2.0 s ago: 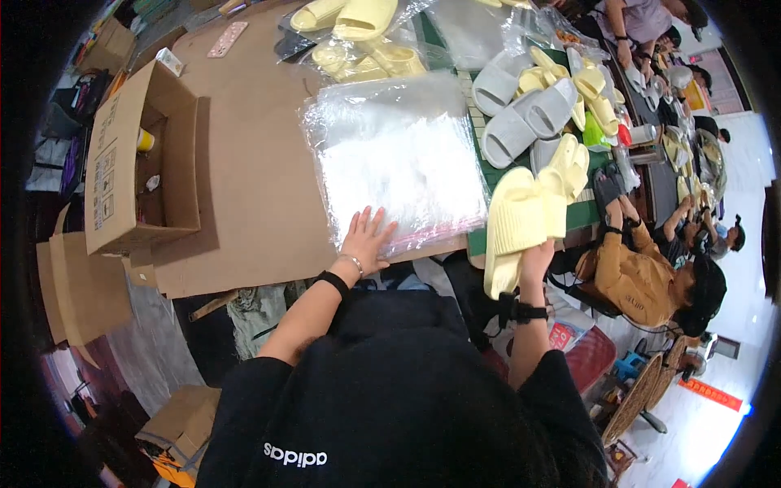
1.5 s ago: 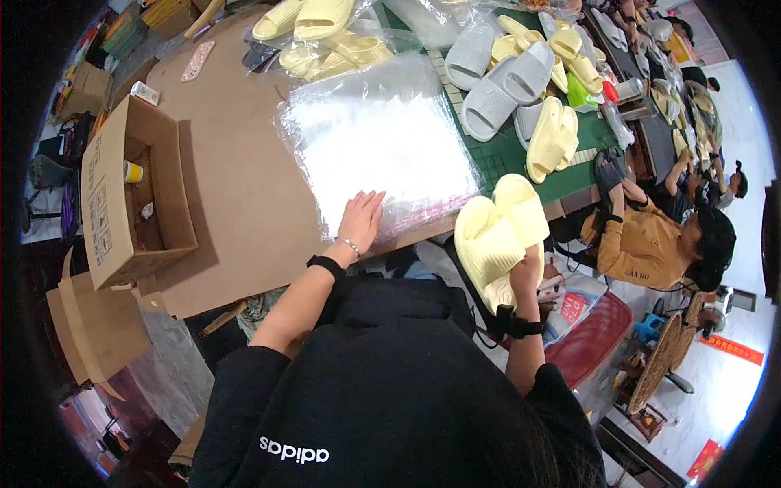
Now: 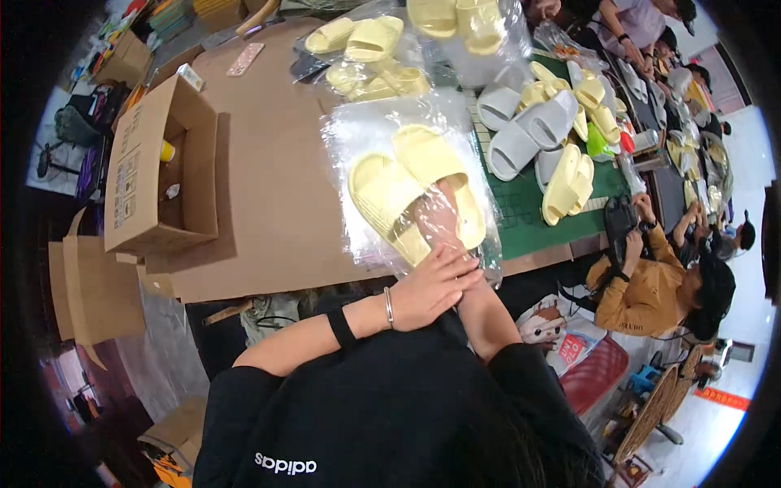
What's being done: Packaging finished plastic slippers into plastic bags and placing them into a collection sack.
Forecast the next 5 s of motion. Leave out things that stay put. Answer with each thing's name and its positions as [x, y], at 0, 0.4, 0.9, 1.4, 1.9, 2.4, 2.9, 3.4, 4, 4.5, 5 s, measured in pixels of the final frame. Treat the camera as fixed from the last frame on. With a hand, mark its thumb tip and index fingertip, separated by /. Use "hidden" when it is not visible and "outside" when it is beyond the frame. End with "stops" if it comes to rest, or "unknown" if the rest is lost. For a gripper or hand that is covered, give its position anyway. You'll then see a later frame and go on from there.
pair of yellow slippers: [415, 193] [307, 168] [287, 175] stops
clear plastic bag: [417, 201] [304, 182] [287, 187] [290, 195] stops
pair of yellow slippers: [567, 183] [567, 183] [567, 183] [573, 182] [570, 183] [569, 188] [557, 213] [531, 233] [529, 232] [518, 294] [489, 308]
left hand: [457, 284]/[475, 260] [333, 256]/[349, 235] [302, 243]/[300, 215] [373, 259]/[376, 230] [367, 262]/[369, 234] [368, 262]/[365, 236] [367, 262]/[364, 234] [379, 268]/[387, 231] [383, 233]/[384, 224] [425, 249]/[428, 230] [410, 249]/[420, 226]
right hand: [428, 220]/[431, 212] [304, 175]/[314, 159] [386, 211]/[392, 223] [555, 205]/[566, 197] [578, 195]/[588, 182] [569, 195]/[578, 181] [543, 220]/[549, 209] [535, 230]/[535, 226] [536, 238]/[541, 231] [517, 304]/[527, 292] [493, 313]/[502, 300]

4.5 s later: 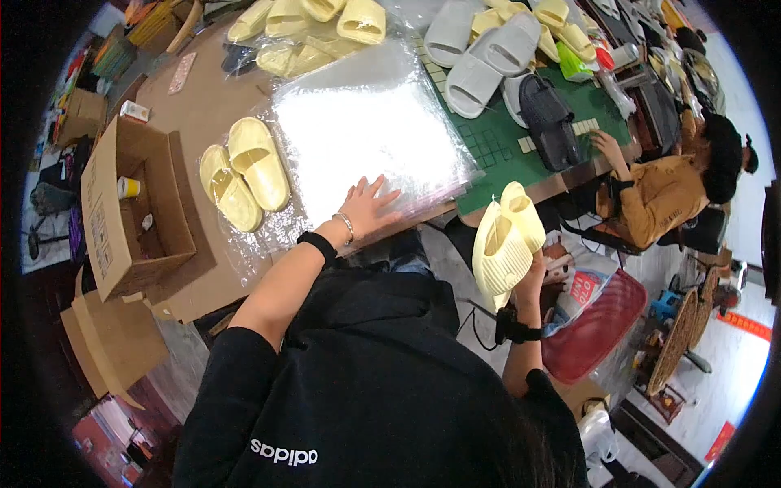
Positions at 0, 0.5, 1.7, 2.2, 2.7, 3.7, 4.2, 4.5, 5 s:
pair of yellow slippers: [506, 242] [473, 263] [363, 144] [210, 173] stops
clear plastic bag: [370, 146] [373, 141] [361, 158] [221, 195] [225, 183] [218, 188] stops
pair of black slippers: [549, 121] [549, 121] [549, 121] [549, 121] [549, 121] [547, 115] [547, 128] [506, 176] [503, 188]
left hand: [394, 211]/[395, 189] [382, 213]/[387, 186] [378, 285]/[418, 244] [235, 267]/[236, 236] [305, 204]/[299, 170] [368, 246]/[358, 207] [372, 226]/[365, 206] [372, 218]/[362, 201] [366, 198]/[366, 193]
right hand: [510, 251]/[520, 236] [483, 267]/[490, 250] [380, 143]/[388, 133] [273, 256]/[268, 227] [420, 218]/[425, 212] [551, 138]/[571, 134] [552, 144]/[557, 139] [516, 197]/[521, 186] [515, 208]/[521, 192]

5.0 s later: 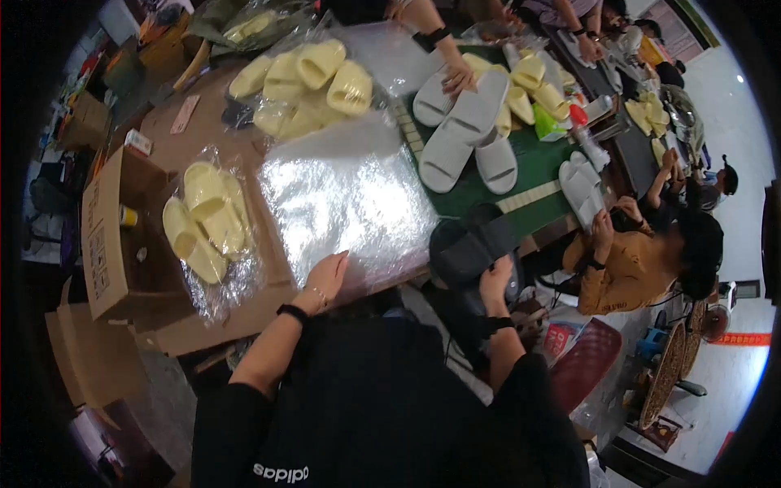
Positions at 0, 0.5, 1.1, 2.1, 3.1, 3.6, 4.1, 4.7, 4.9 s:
pair of black slippers: [473, 251] [444, 315] [427, 334] [415, 300] [351, 218] [317, 225] [321, 221] [316, 207] [270, 183]
clear plastic bag: [348, 207] [354, 204] [355, 201] [349, 211] [356, 236] [320, 245] [325, 236] [322, 222] [275, 200]
left hand: [346, 260]/[346, 255] [364, 254]/[366, 251] [355, 272]/[359, 248] [359, 265]/[365, 243] [361, 336]/[374, 305] [316, 300]/[309, 272] [305, 272]/[285, 267] [290, 244]/[293, 242] [241, 253]/[244, 241]
right hand: [487, 269]/[492, 253] [464, 325]/[467, 306] [451, 335]/[451, 318] [424, 303]/[430, 296] [346, 217]/[355, 214] [364, 304]/[369, 302] [361, 268]/[385, 251] [362, 256]/[368, 259] [331, 244]/[338, 244]

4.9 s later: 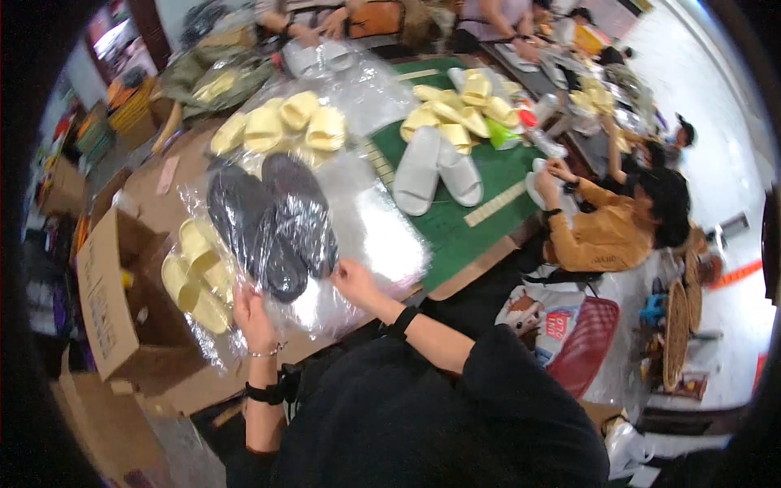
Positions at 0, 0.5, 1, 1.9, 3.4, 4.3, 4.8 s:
pair of black slippers: [272, 224] [227, 264] [230, 258] stops
clear plastic bag: [278, 240] [235, 277] stops
pair of light grey slippers: [436, 170] [436, 170] [436, 170] [431, 175] [456, 253] [462, 319] [446, 323]
left hand: [254, 292]/[254, 281] [252, 300]/[220, 285] [246, 297]/[230, 269] [353, 329]/[340, 299] [341, 315]/[342, 305] [334, 300]/[335, 277] [344, 311]/[344, 284]
right hand: [333, 274]/[340, 274] [323, 296]/[324, 288] [441, 263]/[443, 262] [434, 199]/[430, 179] [456, 262]/[461, 250] [468, 326]/[475, 307] [455, 329]/[456, 311]

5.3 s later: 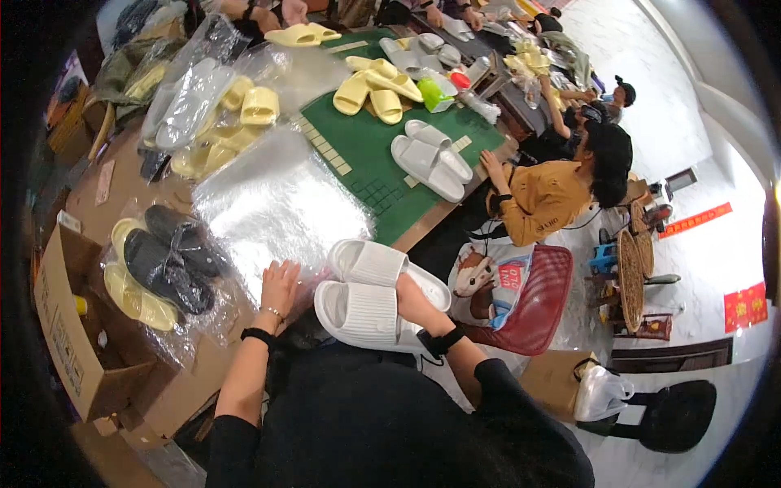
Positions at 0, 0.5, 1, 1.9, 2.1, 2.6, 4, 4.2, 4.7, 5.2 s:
pair of light grey slippers: [381, 296] [395, 298] [388, 295] [384, 298] [384, 300] [389, 304] [375, 257] [360, 245] [318, 222] [270, 224]
clear plastic bag: [283, 220] [284, 217] [283, 215] [281, 218] [281, 217] [284, 217] [293, 213] [296, 211] [302, 208] [281, 215]
left hand: [297, 283]/[295, 264] [287, 286]/[287, 263] [279, 275]/[281, 263] [288, 263]/[289, 250] [297, 257]/[297, 246] [314, 270]/[316, 258] [323, 268]/[327, 246] unknown
right hand: [382, 296]/[378, 277] [398, 297]/[394, 279] [391, 294]/[384, 278] [391, 295]/[384, 279] [389, 298]/[387, 278] [393, 297]/[391, 284] [377, 261]/[378, 249] [361, 254]/[363, 241] [326, 227]/[328, 216] [292, 228]/[292, 218]

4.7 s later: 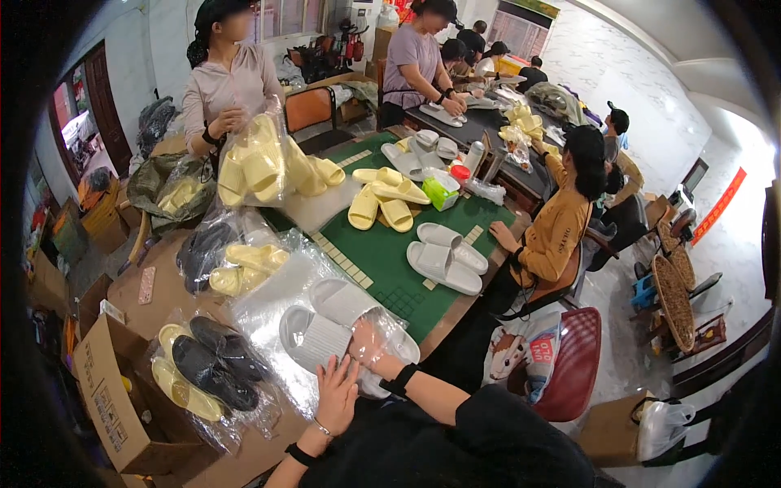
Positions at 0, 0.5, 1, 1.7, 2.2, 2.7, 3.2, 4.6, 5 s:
pair of light grey slippers: [345, 335] [303, 339] [291, 334] [224, 354] stops
clear plastic bag: [327, 327] [309, 335] [301, 335] [233, 367] stops
left hand: [356, 386]/[359, 364] [368, 379]/[371, 358] [363, 405]/[368, 382] [258, 396]/[239, 377] [360, 398]/[355, 369] [383, 378]/[379, 367] [389, 366]/[379, 362] [309, 368]/[299, 352] [279, 391]/[260, 372]
right hand: [353, 339]/[354, 329] [323, 342]/[322, 334] [293, 332]/[294, 325] [287, 409]/[289, 406] [296, 343]/[296, 344] [321, 357]/[322, 360] [339, 332]/[337, 331] [468, 270]/[474, 263] [453, 262]/[452, 253]

